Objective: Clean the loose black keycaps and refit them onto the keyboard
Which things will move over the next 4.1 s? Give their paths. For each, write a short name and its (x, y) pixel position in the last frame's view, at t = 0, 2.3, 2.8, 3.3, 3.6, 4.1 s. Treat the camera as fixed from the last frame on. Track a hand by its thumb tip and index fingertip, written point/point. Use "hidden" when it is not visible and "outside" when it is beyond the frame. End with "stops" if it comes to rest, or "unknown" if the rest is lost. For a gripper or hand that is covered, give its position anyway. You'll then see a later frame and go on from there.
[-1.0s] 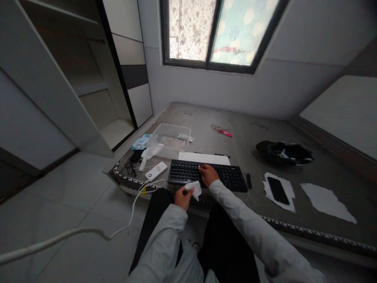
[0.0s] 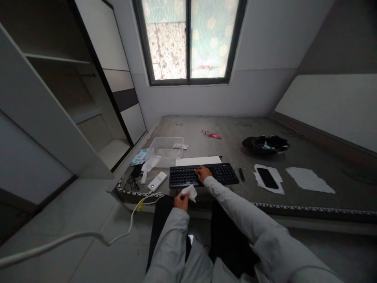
white cleaning wipe: (190, 192) hidden (195, 186) (195, 192) (199, 194) (199, 194)
black keycap: hidden (210, 155) (209, 151) (199, 190) (202, 194) hidden
right hand: (196, 171)/(195, 171) (210, 155)/(210, 154) (210, 151)/(210, 151) (201, 189)/(200, 188) (203, 193)/(202, 192) (205, 194)/(203, 191)

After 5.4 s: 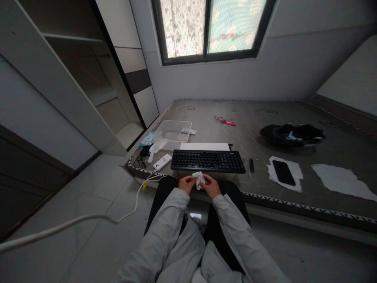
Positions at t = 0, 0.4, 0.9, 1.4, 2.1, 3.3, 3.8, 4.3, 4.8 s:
white cleaning wipe: (199, 180) (198, 180) (198, 178) (197, 179) (196, 179) (195, 179) (196, 180) (193, 174) (190, 170)
black keycap: hidden hidden hidden hidden hidden hidden (201, 180) (207, 175) (204, 158)
left hand: (199, 178)/(198, 177) (200, 180)/(198, 178) (199, 179)/(197, 176) (200, 182)/(199, 178) (199, 180)/(197, 180) (197, 181)/(198, 178) (199, 181)/(199, 178) (193, 175)/(192, 173) (189, 170)/(189, 169)
right hand: (199, 182)/(199, 175) (201, 181)/(200, 178) (201, 182)/(200, 174) (201, 180)/(200, 179) (200, 183)/(200, 178) (201, 182)/(199, 177) (200, 183)/(200, 178) (206, 175)/(209, 174) (204, 158)/(206, 157)

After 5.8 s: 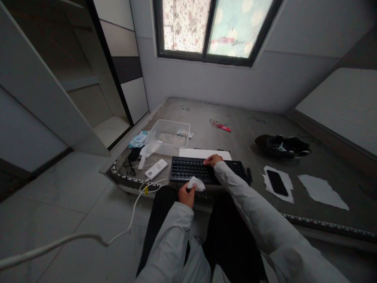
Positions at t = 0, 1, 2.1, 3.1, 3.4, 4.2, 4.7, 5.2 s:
white cleaning wipe: (196, 184) (192, 185) (193, 182) (199, 179) (201, 178) (208, 193) (210, 199) (208, 199)
black keycap: hidden hidden (223, 148) (222, 141) (221, 145) (212, 194) hidden hidden
right hand: (203, 164)/(205, 163) (212, 160)/(218, 161) (224, 149)/(224, 148) (222, 141)/(223, 141) (222, 146)/(222, 146) (214, 195)/(214, 193) (212, 198)/(210, 194) (213, 199)/(212, 190)

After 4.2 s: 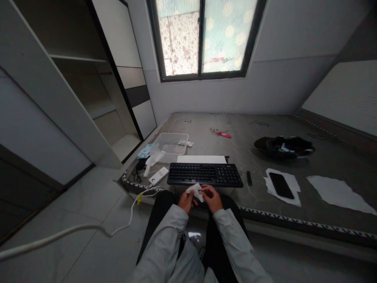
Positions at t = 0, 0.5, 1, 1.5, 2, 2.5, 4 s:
white cleaning wipe: (196, 191) (199, 197) (197, 197) (195, 196) (196, 196) (196, 196) (198, 200)
left hand: (194, 190)/(196, 185) (199, 195)/(197, 187) (196, 192)/(195, 190) (196, 192)/(196, 189) (196, 194)/(196, 190) (196, 194)/(195, 191) (194, 197)/(197, 196)

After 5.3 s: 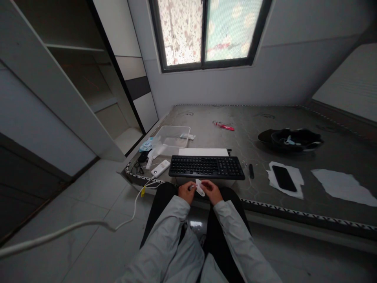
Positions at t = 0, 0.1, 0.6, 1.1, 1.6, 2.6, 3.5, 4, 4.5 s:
black keycap: hidden hidden hidden hidden hidden hidden (207, 179) (204, 160) (202, 159)
right hand: (200, 186)/(200, 183) (200, 187)/(199, 183) (201, 186)/(199, 184) (200, 187)/(199, 184) (202, 185)/(200, 177) (200, 187)/(200, 184) (207, 179)/(208, 177) (204, 160)/(205, 160) (203, 160)/(203, 159)

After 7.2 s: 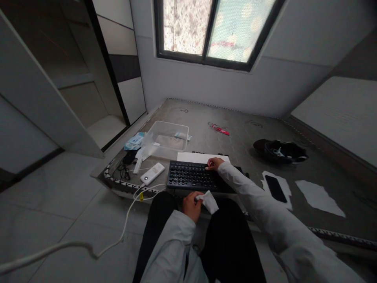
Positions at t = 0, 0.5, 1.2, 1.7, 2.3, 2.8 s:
white cleaning wipe: (209, 201) (208, 201) (207, 195) (208, 194) (210, 193) (210, 201)
black keycap: hidden hidden hidden (219, 152) (222, 145) (210, 200)
left hand: (201, 200)/(205, 196) (199, 199)/(203, 196) (201, 191)/(200, 191) unknown
right hand: (207, 170)/(209, 168) (207, 168)/(212, 167) (235, 153)/(236, 154) (221, 152)/(220, 151) (223, 145)/(223, 145) (213, 200)/(212, 198)

